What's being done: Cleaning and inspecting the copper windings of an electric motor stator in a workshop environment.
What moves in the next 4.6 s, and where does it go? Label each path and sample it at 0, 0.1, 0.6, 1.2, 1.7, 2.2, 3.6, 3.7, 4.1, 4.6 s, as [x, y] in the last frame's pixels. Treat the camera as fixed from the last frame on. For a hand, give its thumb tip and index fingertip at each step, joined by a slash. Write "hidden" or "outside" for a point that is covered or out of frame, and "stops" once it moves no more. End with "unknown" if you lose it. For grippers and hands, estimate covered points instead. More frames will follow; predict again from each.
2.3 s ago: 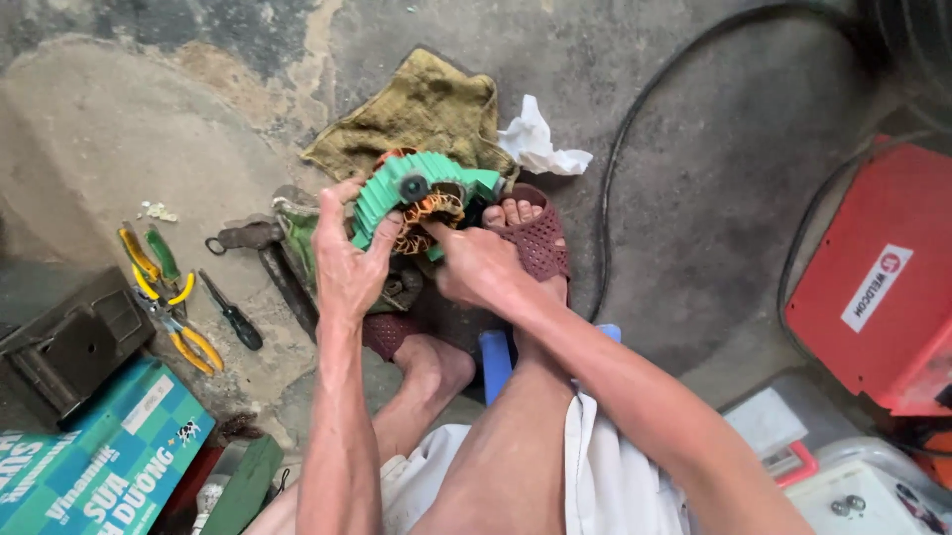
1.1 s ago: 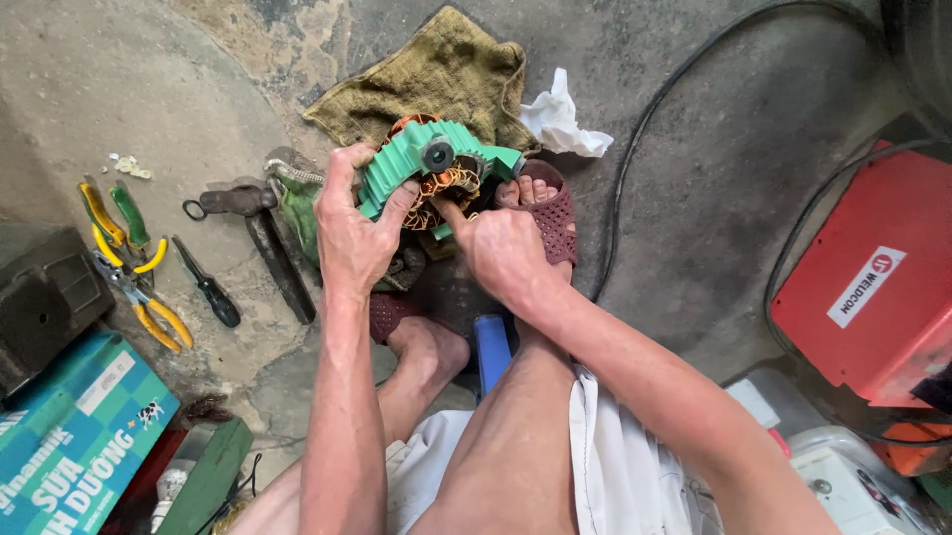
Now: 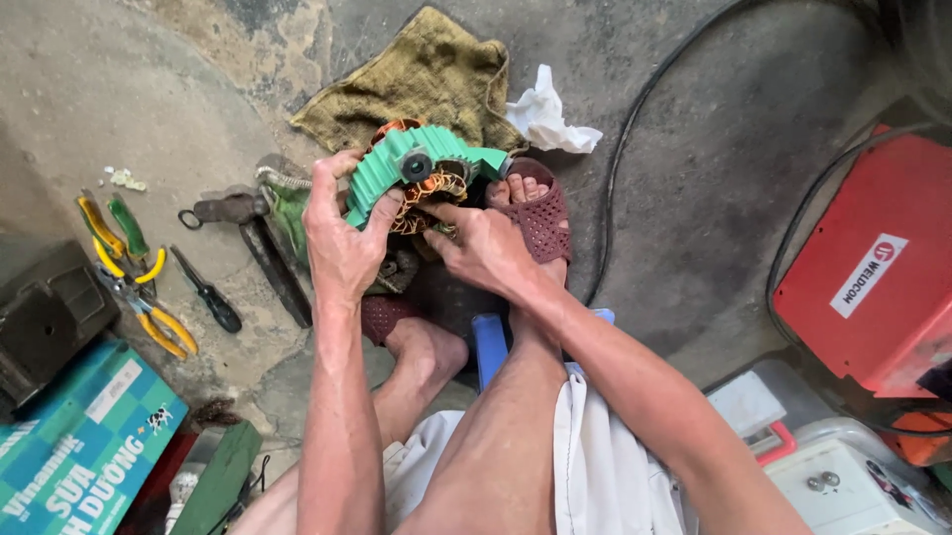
right hand: [420, 229]/[421, 214] [423, 233]/[424, 209] [438, 230]/[428, 213] [445, 251]/[429, 221] [436, 256]/[421, 216] [428, 247]/[419, 220] [501, 211]/[505, 197] [492, 216]/[502, 189] [432, 206]/[431, 198] [426, 213]/[425, 205]

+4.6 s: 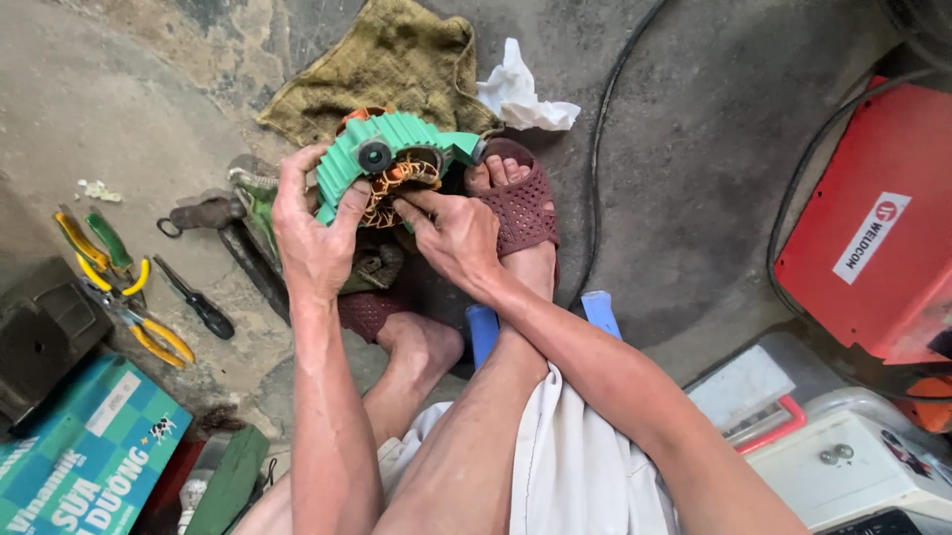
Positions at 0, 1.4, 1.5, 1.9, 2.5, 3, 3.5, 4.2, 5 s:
green motor stator with copper windings: [382, 166] [384, 162] [383, 163] [384, 161] [383, 167] [385, 160] [381, 162] [396, 157] [360, 153]
left hand: [364, 178]/[327, 147] [361, 179]/[327, 151] [361, 176]/[327, 148] [364, 180]/[329, 153] [364, 180]/[328, 154] [364, 180]/[329, 150] [361, 179]/[325, 148] [368, 132]/[331, 93] [366, 207]/[311, 127]
right hand: [402, 203]/[401, 194] [403, 233]/[389, 211] [405, 229]/[392, 206] [413, 248]/[397, 215] [417, 250]/[403, 217] [416, 260]/[401, 218] [419, 256]/[399, 205] [394, 180]/[418, 188] [508, 190]/[506, 168]

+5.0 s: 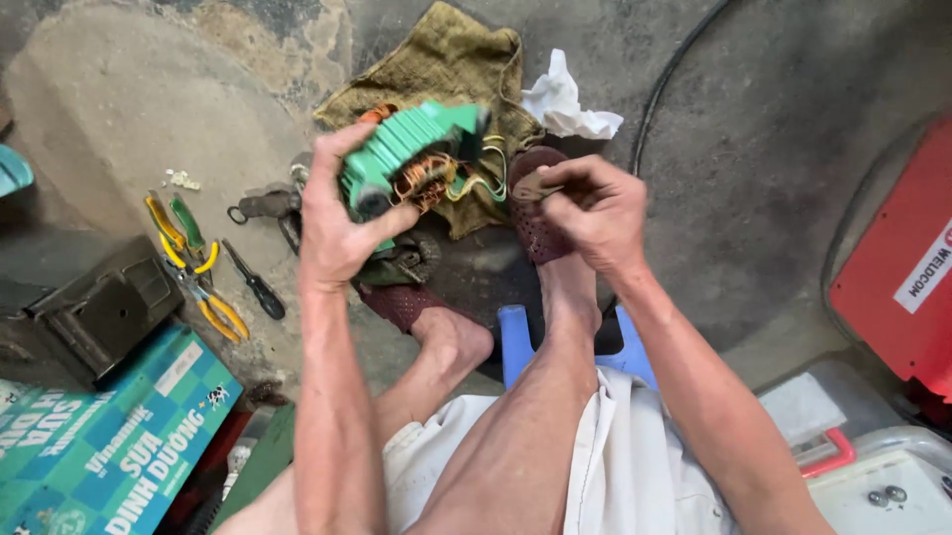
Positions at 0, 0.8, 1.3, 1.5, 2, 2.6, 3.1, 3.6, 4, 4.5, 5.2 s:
green motor stator with copper windings: [408, 158] [416, 169] [415, 171] [412, 176] [412, 176] [415, 180] [411, 185] [400, 190] stops
left hand: [409, 206]/[367, 133] [388, 200]/[365, 176] [371, 207]/[356, 186] [375, 212]/[360, 195] [376, 208]/[362, 193] [372, 202]/[365, 191] [363, 218]/[354, 206] stops
right hand: [544, 198]/[543, 177] [437, 205]/[438, 212] [419, 211]/[424, 219] [426, 209]/[437, 227] [444, 254]/[427, 203] [462, 254]/[426, 198] [465, 233]/[436, 202] [466, 249]/[436, 200] [452, 254]/[431, 202] [458, 207]/[464, 222] [445, 221]/[446, 223]

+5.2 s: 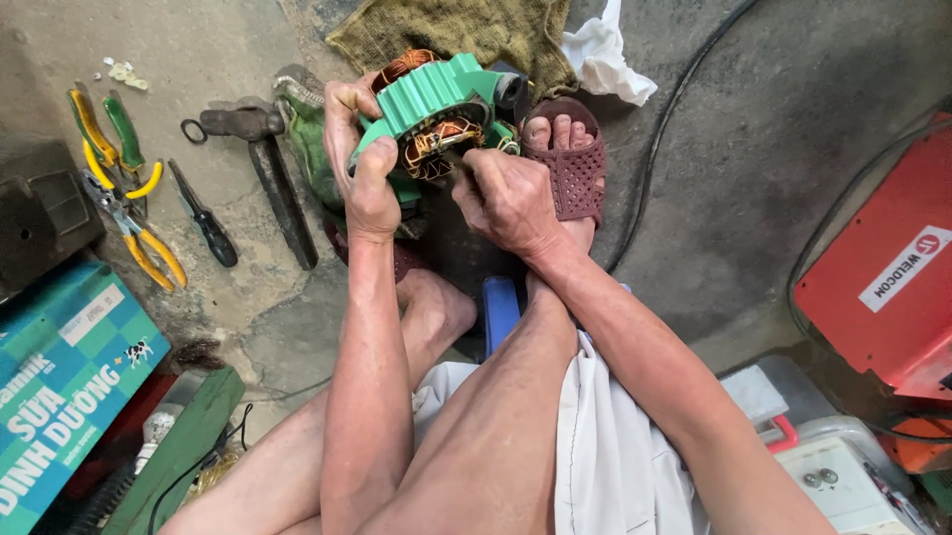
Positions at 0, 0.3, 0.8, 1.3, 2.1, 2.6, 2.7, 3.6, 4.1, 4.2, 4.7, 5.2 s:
right hand: [465, 165]/[466, 167] [462, 168]/[460, 154] [448, 157]/[445, 156] [449, 168]/[453, 167] [451, 157]/[459, 180] [456, 145]/[455, 157] [457, 143]/[455, 160] [448, 175]/[472, 186] [438, 169]/[446, 171] [443, 176]/[443, 161] [440, 165]/[464, 178] [438, 158]/[466, 174]

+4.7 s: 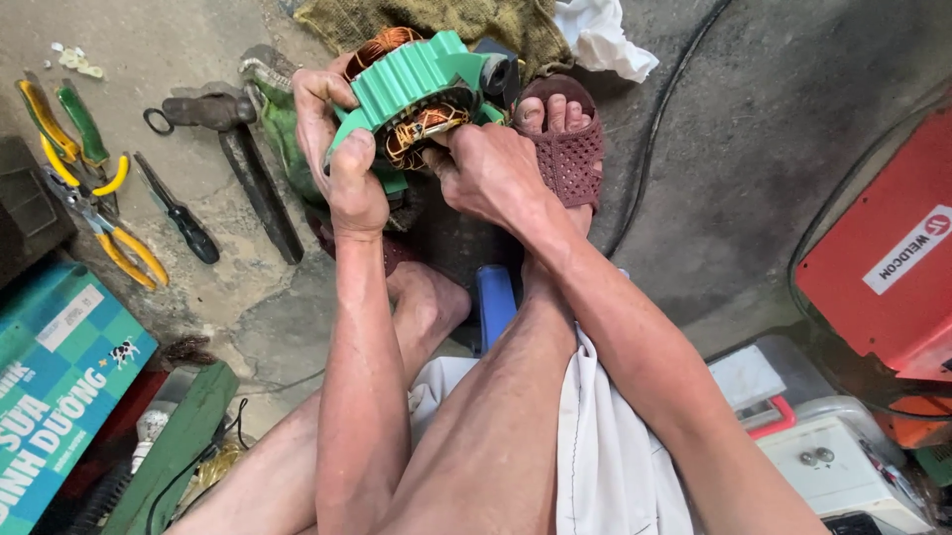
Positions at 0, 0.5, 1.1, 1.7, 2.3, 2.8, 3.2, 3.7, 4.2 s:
small dark piece of sandpaper: hidden hidden hidden hidden hidden hidden [440, 174] [442, 153] hidden
left hand: [362, 135]/[349, 117] [363, 136]/[349, 116] [303, 189]/[313, 188] [441, 185]/[412, 149] [423, 163]/[425, 146] [430, 182]/[413, 167] [427, 180]/[438, 168] [421, 181]/[423, 183] [379, 127]/[343, 65]
right hand: [427, 154]/[454, 166] [425, 146]/[456, 162] [434, 171]/[445, 153] [453, 163]/[451, 150] [447, 161]/[441, 145] [446, 164]/[460, 160] [453, 171]/[441, 163] [450, 166]/[440, 142] [422, 150]/[427, 149]

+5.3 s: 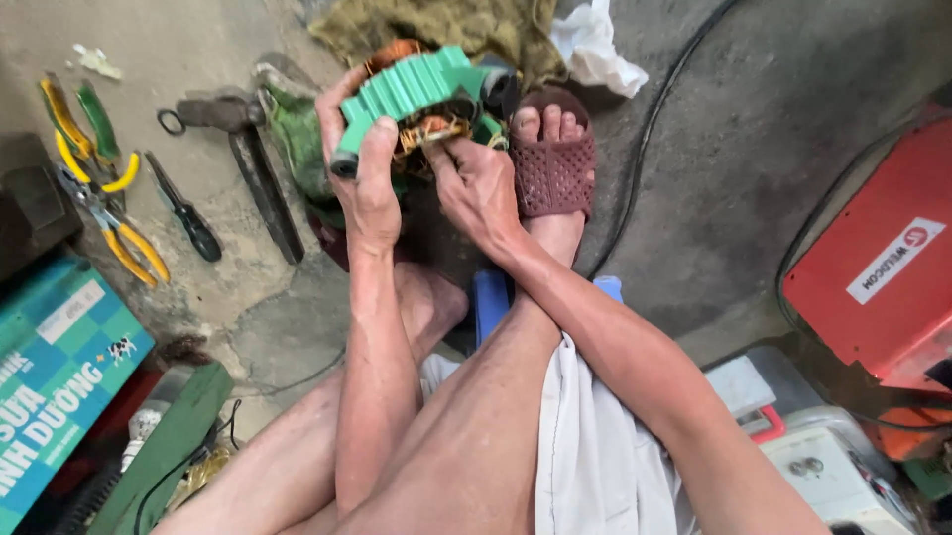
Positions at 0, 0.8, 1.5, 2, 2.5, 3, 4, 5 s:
small dark piece of sandpaper: hidden hidden hidden hidden [455, 177] [446, 197] hidden hidden
left hand: [381, 127]/[364, 79] [387, 130]/[367, 84] [388, 132]/[369, 85] [387, 130]/[366, 86] [390, 200]/[382, 205] [439, 201]/[439, 191] [376, 195]/[365, 185] [386, 146]/[380, 101]
right hand: [428, 144]/[451, 177] [430, 159]/[427, 165] [438, 171]/[447, 182] [431, 154]/[456, 182] [462, 182]/[457, 169] [450, 201]/[453, 194] [449, 174]/[439, 159] [447, 173]/[463, 194]

